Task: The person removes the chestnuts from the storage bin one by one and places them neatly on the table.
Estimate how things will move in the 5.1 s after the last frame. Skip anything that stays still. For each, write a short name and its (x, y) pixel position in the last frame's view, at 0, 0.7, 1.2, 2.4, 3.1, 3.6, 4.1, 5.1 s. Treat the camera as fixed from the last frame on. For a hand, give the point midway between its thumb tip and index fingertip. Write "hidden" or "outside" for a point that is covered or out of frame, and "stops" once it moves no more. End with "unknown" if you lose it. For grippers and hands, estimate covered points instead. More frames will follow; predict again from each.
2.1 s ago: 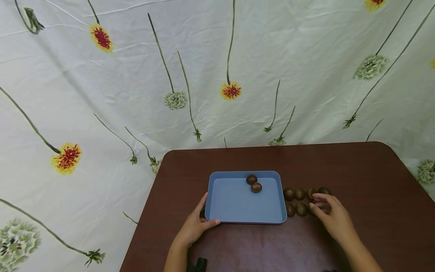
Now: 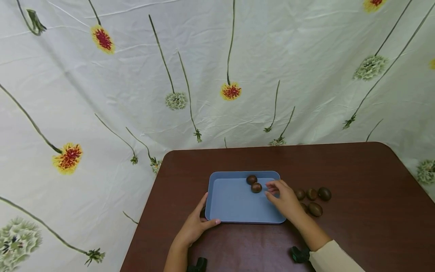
brown chestnut: (256, 187) (256, 187) (256, 187) (256, 188) (257, 189) (259, 183) (271, 183) (322, 200)
right hand: (256, 188) (249, 185) (247, 187) (247, 188) (247, 188) (249, 183) (261, 183) (308, 198)

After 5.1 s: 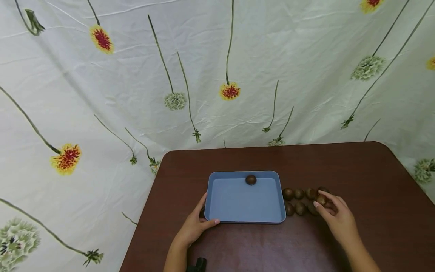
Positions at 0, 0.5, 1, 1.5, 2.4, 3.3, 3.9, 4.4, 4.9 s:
brown chestnut: (321, 199) (330, 207) stops
right hand: (307, 197) (319, 205) (318, 206) (319, 206) (327, 203) (311, 198) (293, 198) (277, 200) (263, 194)

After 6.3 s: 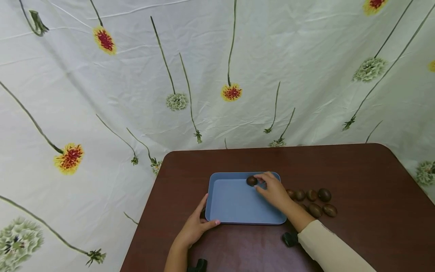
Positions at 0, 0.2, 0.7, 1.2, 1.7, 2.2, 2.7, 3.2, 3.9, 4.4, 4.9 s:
dark brown chestnut: (251, 181) (251, 181) (252, 181) (252, 184) (253, 184) (258, 180) (271, 179) (285, 184) (316, 197) (338, 203) (345, 207)
right hand: (245, 181) (244, 180) (243, 181) (242, 184) (243, 184) (247, 180) (260, 179) (276, 183) (306, 196) (327, 201) (335, 204)

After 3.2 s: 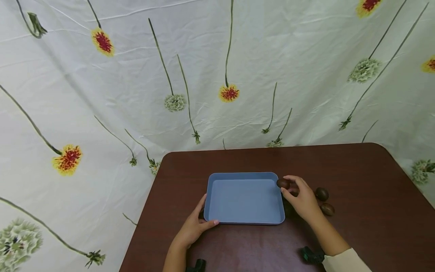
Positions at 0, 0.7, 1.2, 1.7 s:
dark brown chestnut: (283, 184) (313, 196) (335, 201) (342, 206)
right hand: (273, 183) (304, 195) (324, 200) (332, 203)

